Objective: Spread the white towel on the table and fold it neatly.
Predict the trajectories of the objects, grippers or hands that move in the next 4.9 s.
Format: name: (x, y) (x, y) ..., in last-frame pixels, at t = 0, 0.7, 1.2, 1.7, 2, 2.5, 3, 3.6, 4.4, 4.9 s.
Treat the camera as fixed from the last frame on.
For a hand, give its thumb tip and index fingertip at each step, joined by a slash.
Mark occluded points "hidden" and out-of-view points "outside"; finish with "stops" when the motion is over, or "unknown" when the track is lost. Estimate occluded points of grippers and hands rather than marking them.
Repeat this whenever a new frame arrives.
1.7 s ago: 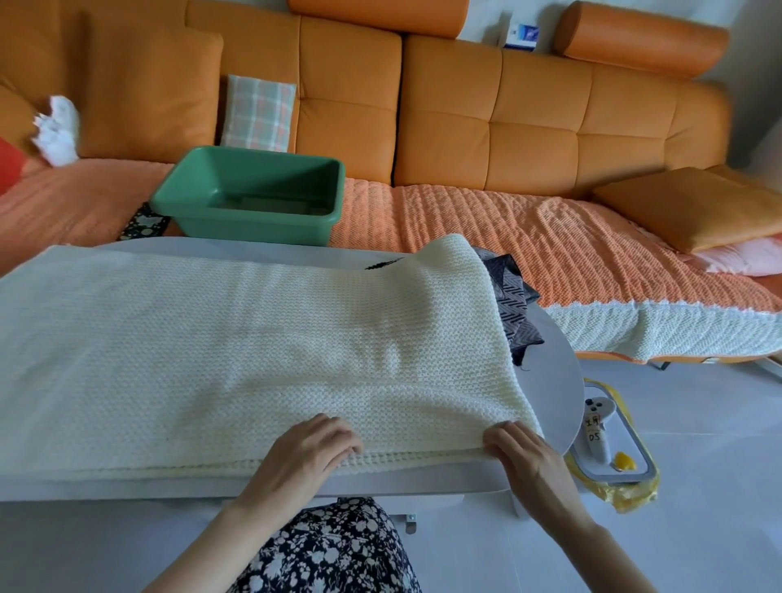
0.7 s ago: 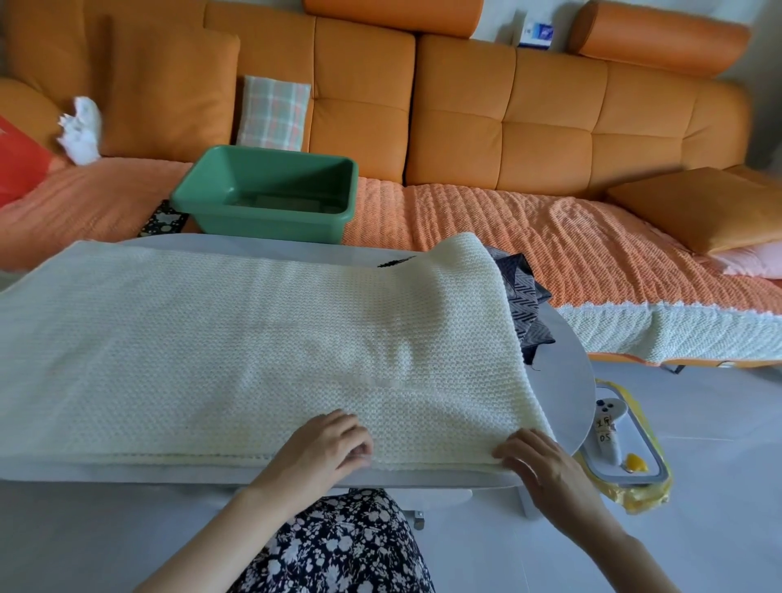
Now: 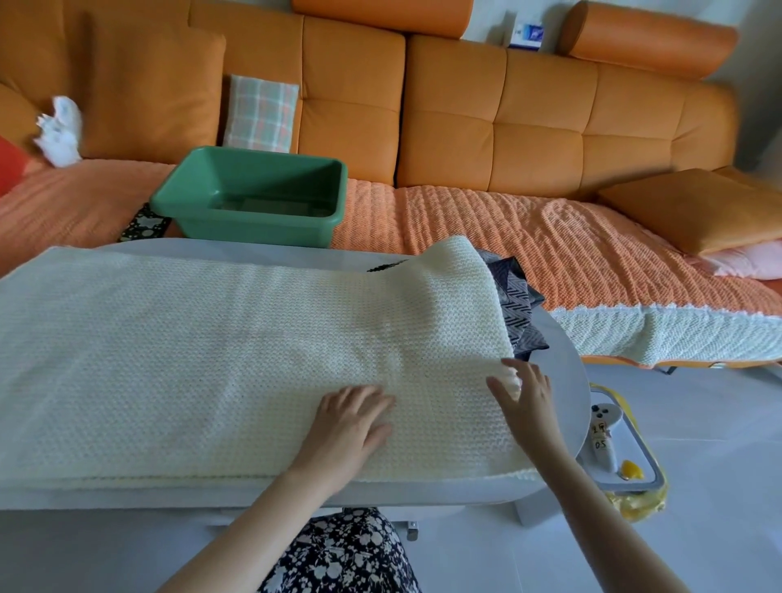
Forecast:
white knitted towel: (263, 364) (286, 367) (297, 362) (303, 365) (311, 364) (316, 368) (283, 366) (176, 355) (121, 359) (159, 372)
left hand: (396, 423)/(394, 388) (413, 394)/(403, 370) (417, 394)/(406, 354) (429, 387)/(410, 355) (505, 378)/(500, 349) (534, 401)/(494, 359) (438, 367)/(441, 357) (228, 356)/(238, 348) outside outside
right hand: (487, 381)/(497, 365) (485, 263)/(490, 276) (499, 383)/(515, 390) (510, 409)/(528, 388) (508, 293)/(512, 321) (481, 276)/(496, 279) (468, 260)/(475, 265) (314, 251)/(326, 245) (59, 221)/(60, 236) outside/(25, 259)

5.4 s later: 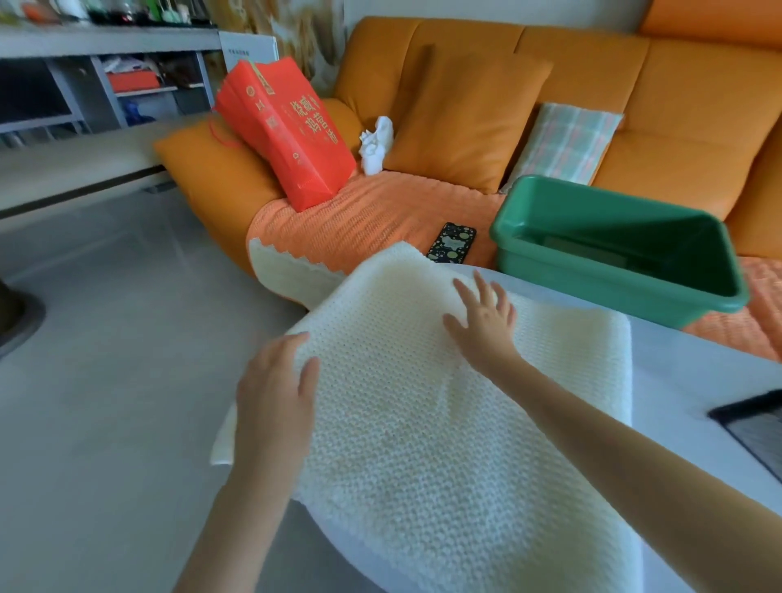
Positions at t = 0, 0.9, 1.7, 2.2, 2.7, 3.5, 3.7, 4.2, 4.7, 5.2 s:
white knitted towel: (458, 410) (662, 508) (654, 492) (629, 481) (611, 477) (595, 474) (592, 476) (600, 477) (635, 500) (666, 518)
left hand: (309, 352)/(302, 328) outside (459, 506)/(435, 516) (394, 493)/(379, 502) (361, 474)/(360, 477) (457, 405)/(445, 376) (527, 443)/(499, 392) (543, 461)/(499, 386) outside/(587, 470) outside
right hand: (445, 308)/(458, 273) outside (470, 446)/(443, 407) (441, 426)/(429, 414) (451, 356)/(446, 355) (485, 330)/(491, 300) (510, 309)/(525, 286) (559, 353)/(564, 322) outside/(709, 544) outside

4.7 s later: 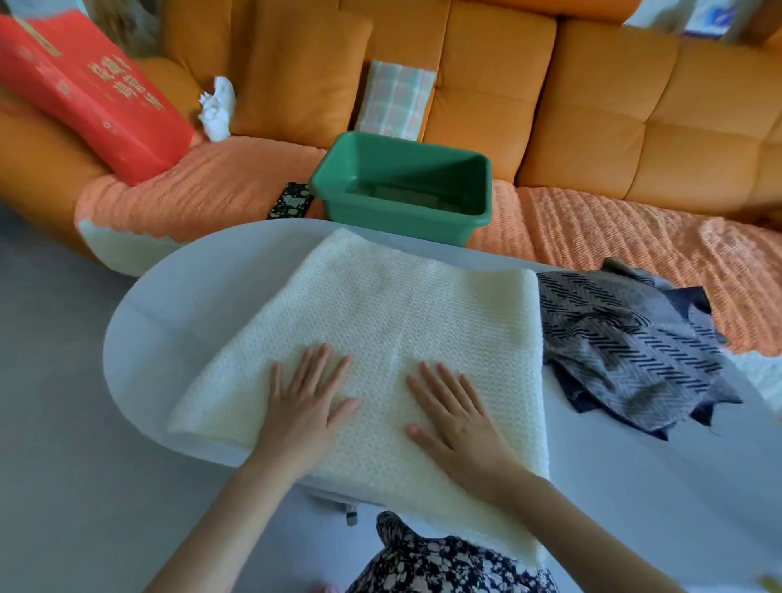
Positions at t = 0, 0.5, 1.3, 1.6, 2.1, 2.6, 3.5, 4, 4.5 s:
white knitted towel: (391, 361) (397, 368) (401, 372) (393, 365) (356, 343) (318, 345) (386, 360) (399, 363) (400, 364)
left hand: (354, 399)/(346, 345) (409, 507)/(408, 488) (563, 473)/(516, 408) (527, 439)/(511, 405) (402, 366)/(391, 350) (217, 360)/(217, 355) (295, 385)/(285, 413) (311, 374)/(300, 394) (354, 294)/(320, 296)
right hand: (410, 425)/(410, 368) (509, 547)/(513, 532) (560, 340)/(559, 356) (508, 325)/(517, 336) (441, 246)/(448, 243) (294, 285)/(318, 264) (430, 314)/(460, 303) (428, 337)/(480, 315) (447, 276)/(473, 287)

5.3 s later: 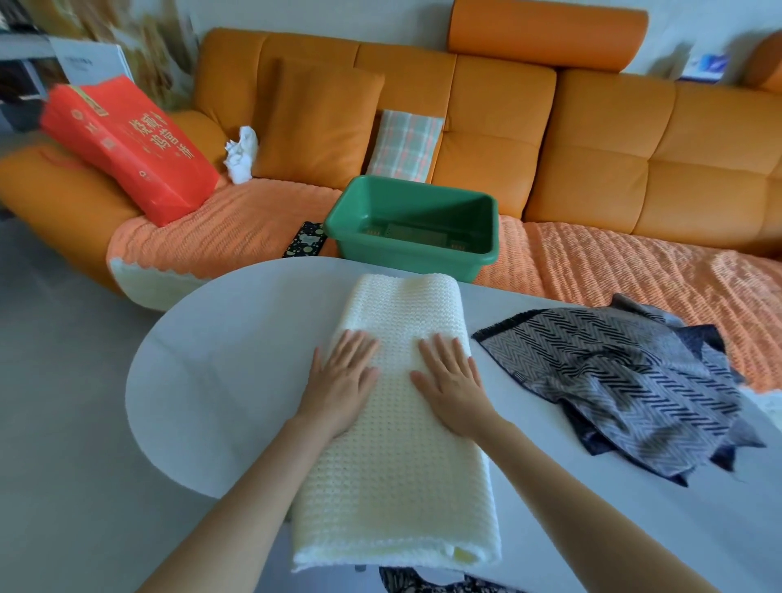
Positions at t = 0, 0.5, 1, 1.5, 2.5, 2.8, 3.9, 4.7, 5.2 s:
white knitted towel: (400, 403) (402, 410) (402, 414) (402, 410) (400, 419) (398, 413) (421, 411) (408, 336) (409, 338)
left hand: (375, 364)/(375, 336) outside/(376, 496) (330, 581)/(363, 507) (345, 493)/(358, 438) (346, 539)/(358, 487) outside/(357, 469) (345, 449)/(338, 370) (369, 271)/(341, 250) (385, 305)/(367, 282)
right hand: (413, 371)/(422, 336) outside/(433, 477) (437, 574)/(433, 505) (470, 492)/(461, 450) (416, 553)/(411, 494) (425, 512)/(422, 452) (508, 442)/(523, 402) (449, 264)/(462, 268) (434, 310)/(454, 287)

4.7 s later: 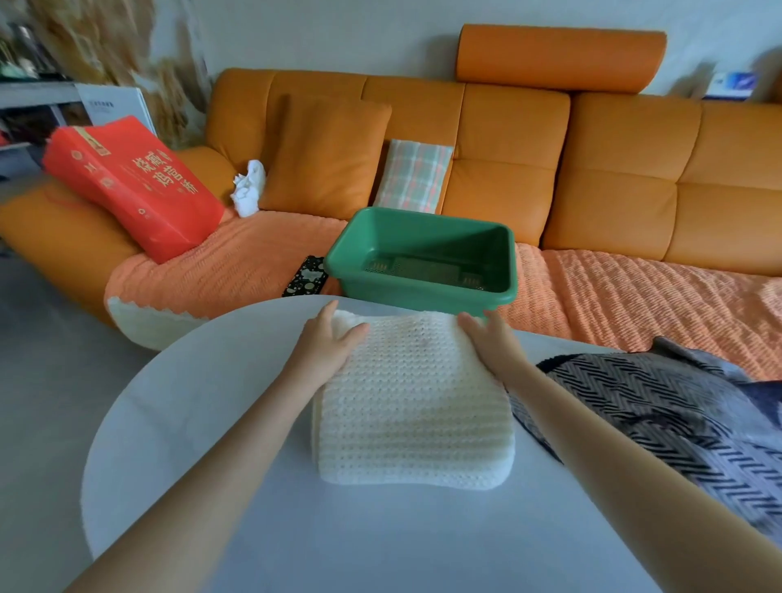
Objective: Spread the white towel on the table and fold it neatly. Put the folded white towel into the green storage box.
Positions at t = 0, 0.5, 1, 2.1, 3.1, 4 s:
white knitted towel: (413, 397) (413, 403) (413, 398) (412, 194) (397, 252) (395, 251)
gray striped towel: (678, 422) (678, 422) (678, 422) (678, 422) (678, 422) (653, 455)
left hand: (366, 322)/(336, 295) (385, 363)/(365, 333) (375, 347)/(348, 320) (378, 160)/(372, 177) (369, 243)/(354, 224) (456, 474)/(457, 443)
right hand: (460, 309)/(475, 311) (442, 370)/(465, 338) (453, 362)/(479, 337) (470, 175)/(475, 186) (425, 248)/(450, 230) (506, 507)/(482, 479)

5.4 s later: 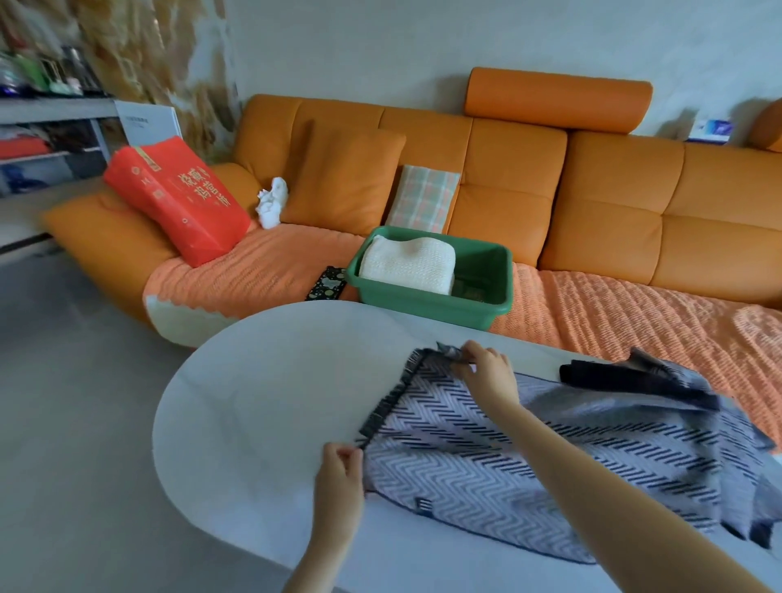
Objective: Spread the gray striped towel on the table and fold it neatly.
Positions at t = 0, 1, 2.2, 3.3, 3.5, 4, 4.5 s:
gray striped towel: (562, 446) (347, 424) (330, 424) (350, 410) (357, 403) (325, 404) (311, 407)
left hand: (355, 447)/(355, 455) (183, 435)/(172, 422) (210, 418)/(196, 391) (232, 391)/(223, 369) (255, 404)/(248, 389) (254, 403)/(243, 396) (255, 411)/(242, 397)
right hand: (456, 360)/(461, 355) (312, 323)/(318, 323) (263, 358)/(275, 337) (282, 355)/(290, 334) (285, 360)/(291, 338) (251, 318)/(281, 314) (264, 315)/(257, 294)

